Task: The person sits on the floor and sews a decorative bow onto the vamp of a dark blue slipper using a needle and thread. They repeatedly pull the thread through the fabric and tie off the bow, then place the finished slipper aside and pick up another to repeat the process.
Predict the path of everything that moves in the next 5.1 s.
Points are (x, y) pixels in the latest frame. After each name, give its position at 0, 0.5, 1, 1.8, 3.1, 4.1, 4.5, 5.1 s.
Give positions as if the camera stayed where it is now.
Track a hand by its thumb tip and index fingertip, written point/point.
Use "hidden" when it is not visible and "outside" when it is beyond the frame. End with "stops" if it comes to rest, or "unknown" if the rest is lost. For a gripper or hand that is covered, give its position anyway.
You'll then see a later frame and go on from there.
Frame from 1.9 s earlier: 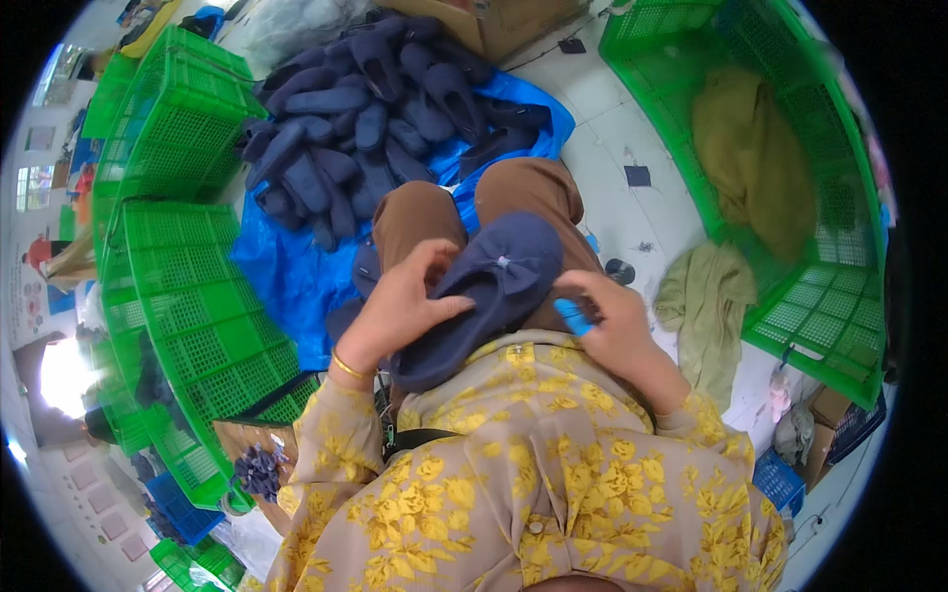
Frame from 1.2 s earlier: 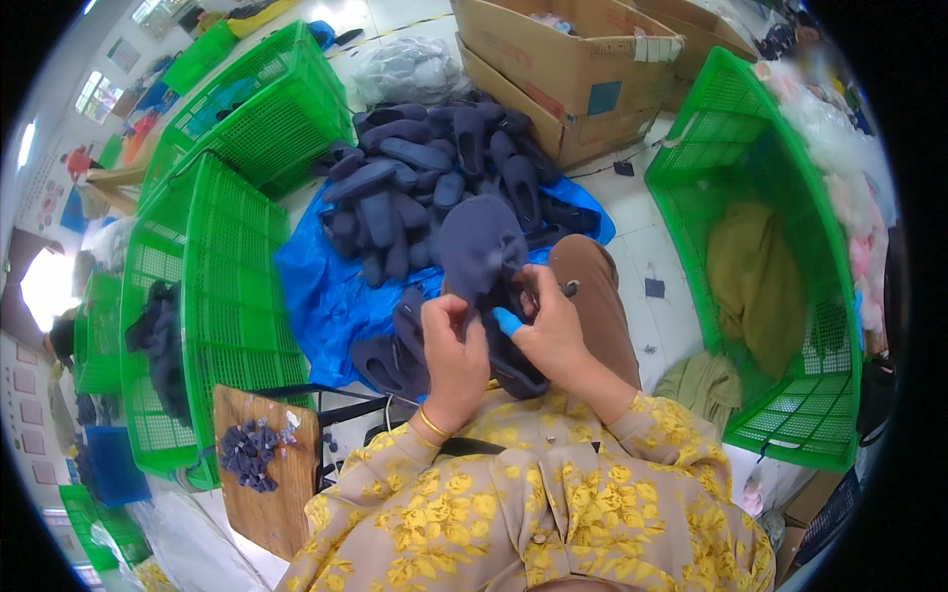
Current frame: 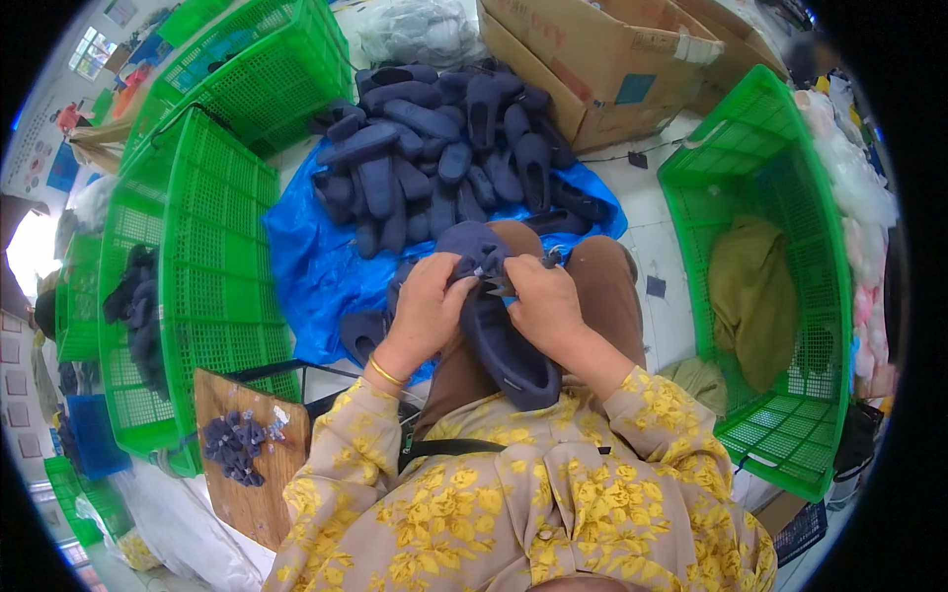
dark blue slipper with bow: (499, 314) (498, 319) (500, 320) (504, 311) (338, 282) hidden hidden hidden
plain dark blue slipper: (400, 289) (400, 289) (400, 289) (400, 289) hidden hidden hidden (413, 316)
black thread snips: (552, 259) (562, 274) (561, 280) (572, 285) (662, 287) (649, 298) (659, 296) (667, 298)
left hand: (470, 278)/(462, 269) (471, 283)/(484, 259) (473, 288)/(480, 267) (509, 352)/(463, 297) (281, 301)/(294, 288) (469, 277)/(465, 269) (432, 253)/(426, 244) (435, 337)/(418, 332)
right hand: (516, 299)/(513, 276) (508, 297)/(515, 283) (509, 303)/(513, 288) (536, 280)/(544, 274) (643, 280)/(640, 281) (615, 300)/(619, 287) (621, 300)/(628, 287) (625, 295)/(632, 289)

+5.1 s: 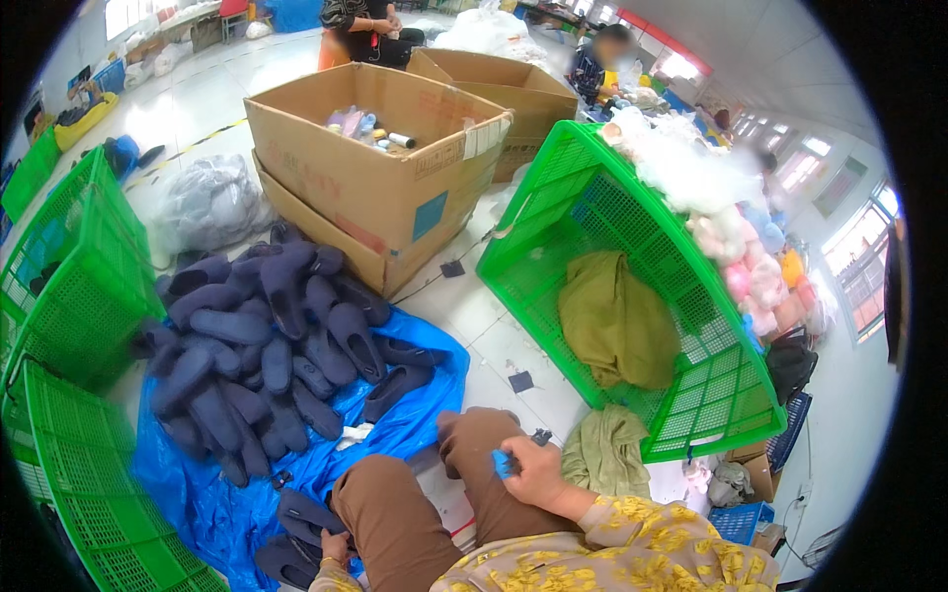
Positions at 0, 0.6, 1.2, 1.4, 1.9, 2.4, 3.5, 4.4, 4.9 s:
plain dark blue slipper: (311, 517) (311, 518) (383, 540) (423, 544) (433, 529) stops
black thread snips: (539, 438) (515, 440) (510, 449) (549, 457) (590, 464) (530, 436) (558, 538) (590, 486) (581, 546)
left hand: (343, 529)/(325, 529) (308, 503)/(307, 509) (352, 535)/(352, 531) (432, 552)/(411, 524) (473, 542)/(463, 521) outside outside outside/(469, 589) outside
right hand: (497, 457)/(501, 450) (477, 464)/(479, 455) (473, 466)/(476, 461) (527, 458)/(529, 458) (568, 465)/(569, 464) (514, 446)/(509, 441) (526, 577)/(506, 579) (579, 509)/(569, 492) (553, 589)/(542, 588)

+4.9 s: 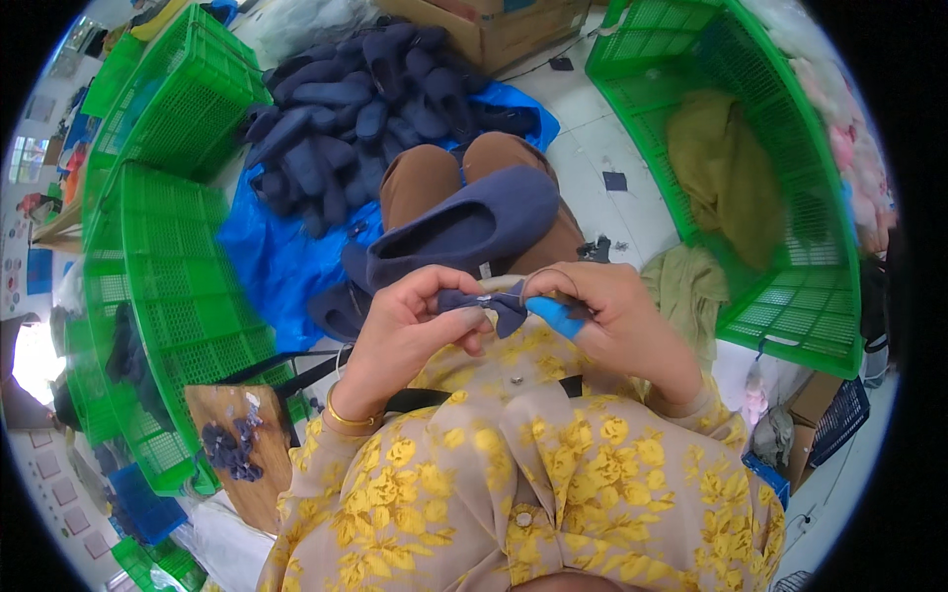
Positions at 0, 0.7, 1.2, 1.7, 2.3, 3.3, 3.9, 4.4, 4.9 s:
small dark blue fabric bow: (483, 305) (472, 349) (499, 348) (457, 329) (412, 287) (493, 311) (516, 294) (503, 324) (502, 332)
black thread snips: (595, 252) (616, 272) (608, 262) (582, 298) (687, 254) (578, 273) (628, 276) (618, 279) (607, 293)
sewing needle with thread: (515, 297) (547, 314) (540, 253) (529, 302) hidden hidden hidden (543, 317) (525, 325)
left hand: (476, 312)/(477, 291) (493, 316)/(501, 278) (540, 297)/(546, 282) (481, 257)/(494, 275) (406, 222)/(411, 237) (477, 252)/(484, 257) (504, 309)/(504, 267) (496, 328)/(500, 291) (496, 339)/(497, 296)
right hand: (548, 313)/(531, 293) (560, 303)/(550, 302) (561, 274)/(549, 265) (552, 311)/(545, 306) (652, 261)/(647, 258) (526, 328)/(505, 286) (543, 325)/(543, 286) (566, 334)/(554, 310) (577, 355)/(540, 327)

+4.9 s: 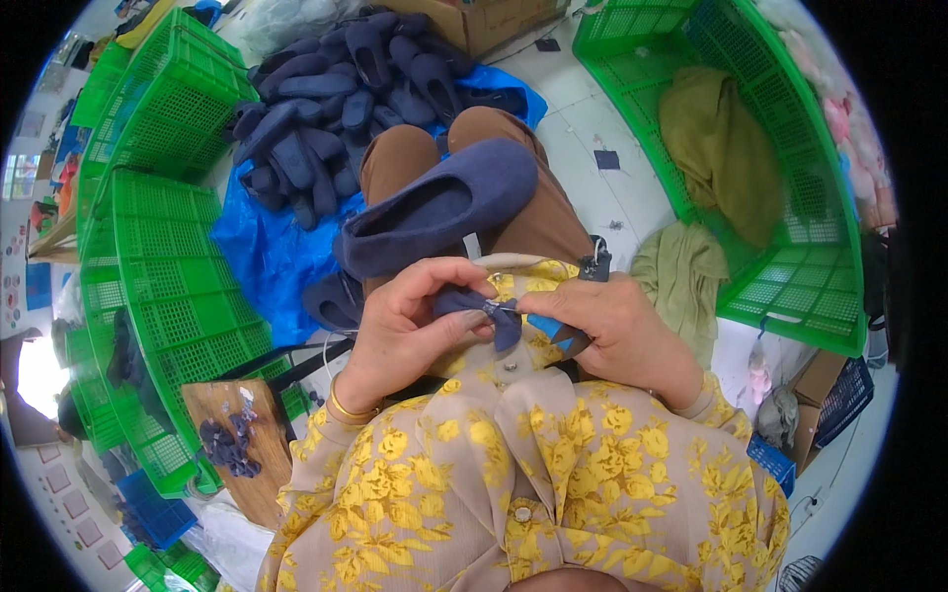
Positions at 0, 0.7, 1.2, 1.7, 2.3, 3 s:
small dark blue fabric bow: (486, 311) (491, 324) (495, 326) (496, 332) stops
black thread snips: (595, 266) (575, 274) (578, 280) stops
sewing needle with thread: (510, 303) (504, 318) (505, 321) stops
left hand: (479, 318)/(478, 274) (484, 327)/(488, 284) (492, 332)/(489, 284) (492, 336)/(489, 285) (495, 337)/(489, 289) (493, 341)/(496, 328)
right hand: (567, 334)/(525, 304) (552, 335)/(506, 315) (557, 339)/(508, 317) (556, 344)/(510, 322) (553, 345)/(511, 322) (545, 344)/(516, 314)

